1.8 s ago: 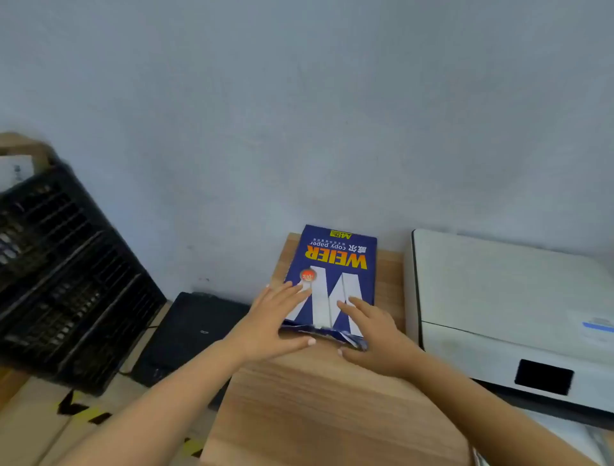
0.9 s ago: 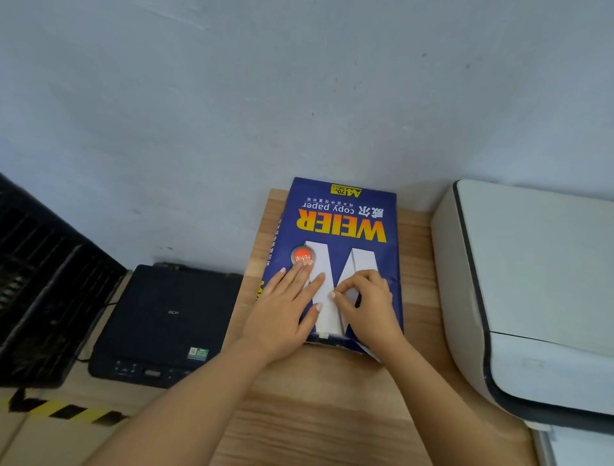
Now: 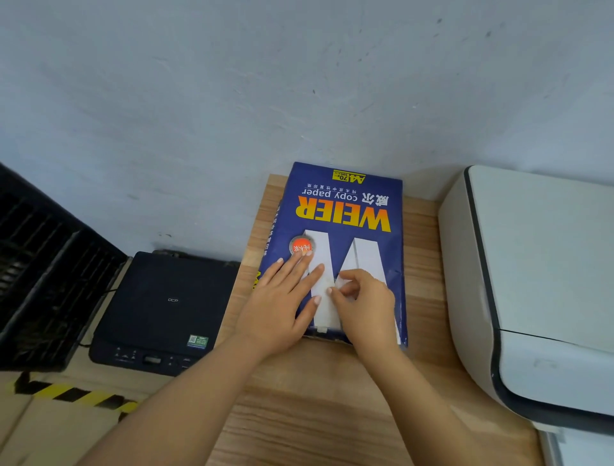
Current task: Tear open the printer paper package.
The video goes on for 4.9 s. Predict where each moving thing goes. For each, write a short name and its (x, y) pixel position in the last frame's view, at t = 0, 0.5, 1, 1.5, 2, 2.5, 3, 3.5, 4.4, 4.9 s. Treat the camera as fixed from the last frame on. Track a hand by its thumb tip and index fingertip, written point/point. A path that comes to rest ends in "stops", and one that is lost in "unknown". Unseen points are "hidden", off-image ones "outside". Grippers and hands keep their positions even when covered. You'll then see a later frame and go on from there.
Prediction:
left hand: (318, 293)/(319, 261) (318, 294)/(319, 262) (314, 289)/(320, 258) (320, 289)/(322, 258) (332, 312)/(324, 257) (332, 316)/(323, 258) (334, 339)/(323, 257) (331, 350)/(323, 259) stops
right hand: (330, 285)/(337, 272) (335, 282)/(334, 281) (333, 283)/(332, 287) (329, 325)/(332, 327) (330, 348)/(331, 347) (333, 364)/(335, 363) (337, 401)/(338, 391) (354, 353)/(355, 327) (364, 343)/(362, 340) (369, 354)/(366, 341)

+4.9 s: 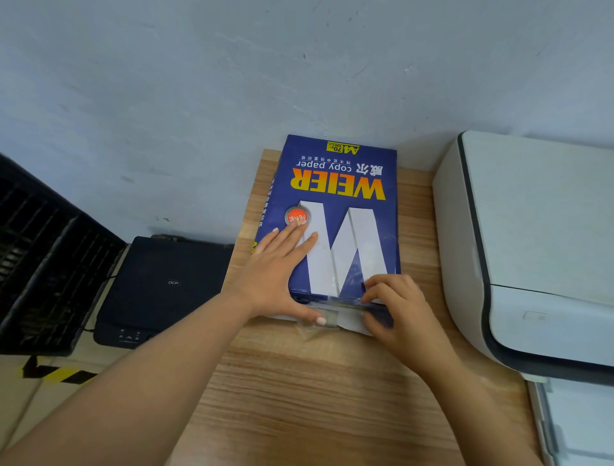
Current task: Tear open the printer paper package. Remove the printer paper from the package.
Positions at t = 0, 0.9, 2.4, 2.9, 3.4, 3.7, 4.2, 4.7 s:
blue copy paper package: (332, 222) (327, 224) (321, 227) (319, 225) (322, 225) (352, 254) stops
white paper sheets: hidden (311, 292) (325, 293) (326, 293) (328, 299) (317, 322) (337, 362) (326, 398)
left hand: (327, 313)/(318, 227) (310, 261)/(309, 267) (315, 298)/(315, 260) (314, 295)/(310, 266) (317, 261)/(317, 256) (331, 349)/(330, 304) (329, 430)/(333, 418) (245, 365)/(239, 364)
right hand: (364, 317)/(362, 304) (344, 301)/(340, 294) (348, 296)/(343, 296) (347, 294)/(343, 294) (348, 301)/(347, 299) (352, 335)/(353, 333) (399, 345)/(391, 343) (402, 407)/(387, 395)

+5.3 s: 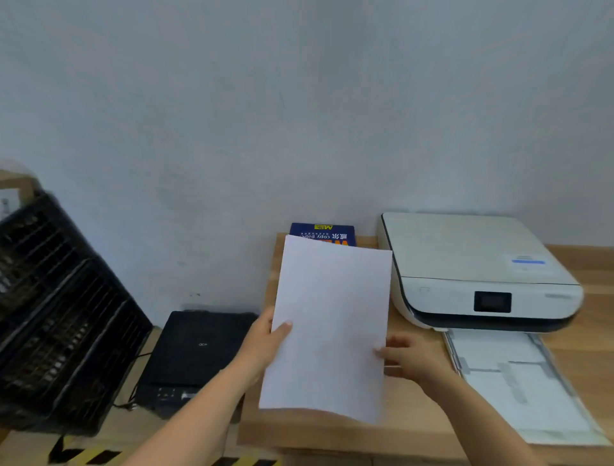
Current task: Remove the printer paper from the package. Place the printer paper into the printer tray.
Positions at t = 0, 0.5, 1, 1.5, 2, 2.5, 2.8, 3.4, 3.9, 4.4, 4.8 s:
white paper sheets: (330, 327) (339, 316) (351, 307) (443, 360) (548, 404) (554, 424) (544, 415) (552, 396) (537, 401) (528, 394) (532, 394)
left hand: (291, 317)/(292, 304) (295, 323)/(292, 303) (303, 304)/(310, 304) (394, 324)/(396, 295) (491, 371)/(490, 341) (500, 402)/(498, 383) (488, 394)/(488, 382) (489, 392)/(506, 398) (486, 390)/(470, 369) (480, 384)/(456, 364) (496, 409)/(473, 378)
right hand: (375, 350)/(370, 346) (382, 335)/(376, 338) (403, 320)/(404, 333) (507, 371)/(510, 358) (605, 404)/(597, 383) (606, 423)/(589, 399) (598, 416)/(577, 395) (607, 410)/(609, 407) (590, 406)/(578, 389) (581, 403)/(573, 386) (581, 399)/(576, 386)

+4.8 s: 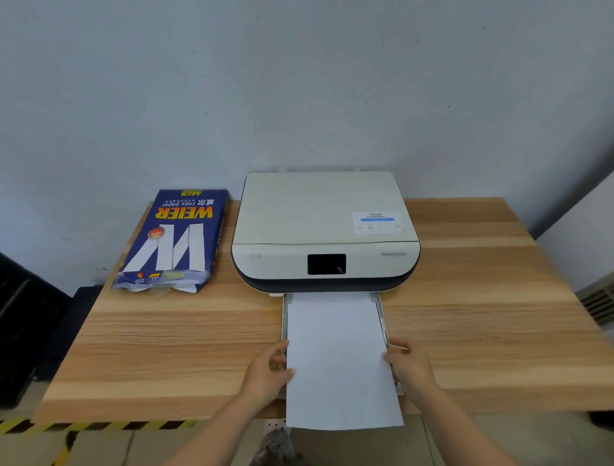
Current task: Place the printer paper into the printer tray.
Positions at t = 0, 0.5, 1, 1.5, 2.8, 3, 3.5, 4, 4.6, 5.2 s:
white paper sheets: (340, 355) (337, 350) (336, 342) (335, 334) stops
left hand: (294, 372)/(288, 342) (289, 386)/(280, 350) (295, 387)/(290, 346) (295, 383)/(290, 348) (294, 373)/(282, 341) (295, 365)/(282, 342) (287, 367)/(283, 342) (287, 343)/(278, 347) (284, 331)/(281, 337) (294, 333)/(281, 323)
right hand: (385, 356)/(389, 343) (386, 367)/(389, 354) (386, 369)/(389, 357) (390, 373)/(389, 354) (377, 380)/(388, 362) (378, 371)/(390, 359) (382, 356)/(391, 358) (383, 344)/(390, 355) (387, 336)/(391, 352) (370, 333)/(382, 325)

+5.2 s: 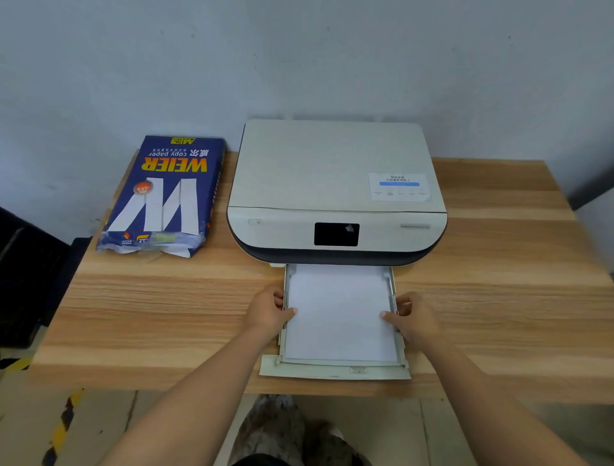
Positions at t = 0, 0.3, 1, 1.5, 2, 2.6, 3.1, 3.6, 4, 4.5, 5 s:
printer paper tray: (340, 321) (340, 321) (340, 321) (340, 321) (340, 321) (340, 321) (340, 321) (340, 322) (340, 312) (339, 309) (339, 305)
left hand: (297, 307)/(283, 295) (294, 306)/(282, 305) (296, 309)/(281, 308) (286, 292)/(283, 301) (287, 294)/(281, 302) (291, 293)/(282, 304) (298, 309)/(283, 306) (309, 389)/(281, 314) (312, 372)/(290, 302) (305, 352)/(286, 296) (304, 344)/(286, 295)
right hand: (381, 312)/(394, 304) (382, 315)/(396, 303) (375, 318)/(395, 306) (401, 296)/(399, 307) (393, 298)/(397, 310) (395, 300)/(398, 310) (384, 311)/(397, 308) (371, 387)/(389, 318) (371, 363)/(389, 306) (369, 356)/(388, 302) (371, 350)/(390, 299)

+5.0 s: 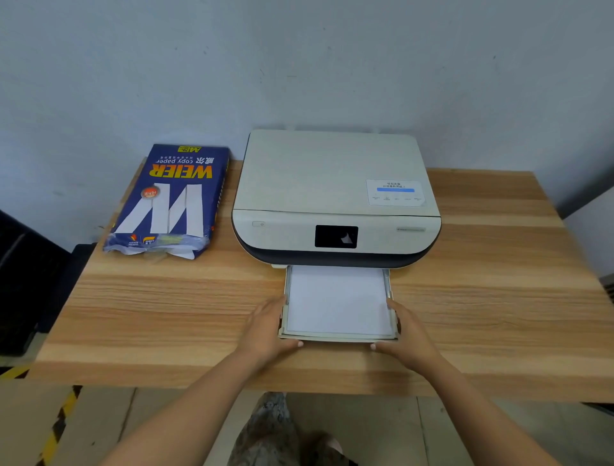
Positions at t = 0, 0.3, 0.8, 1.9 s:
white paper sheets: (339, 299) (338, 293) (337, 280) hidden
printer paper tray: (339, 305) (338, 298) (337, 286) (333, 268)
left hand: (304, 342)/(287, 295) (305, 328)/(293, 286) (301, 299)/(274, 283) (315, 298)/(304, 262)
right hand: (370, 348)/(388, 300) (369, 333)/(387, 287) (366, 309)/(392, 283) (341, 298)/(363, 271)

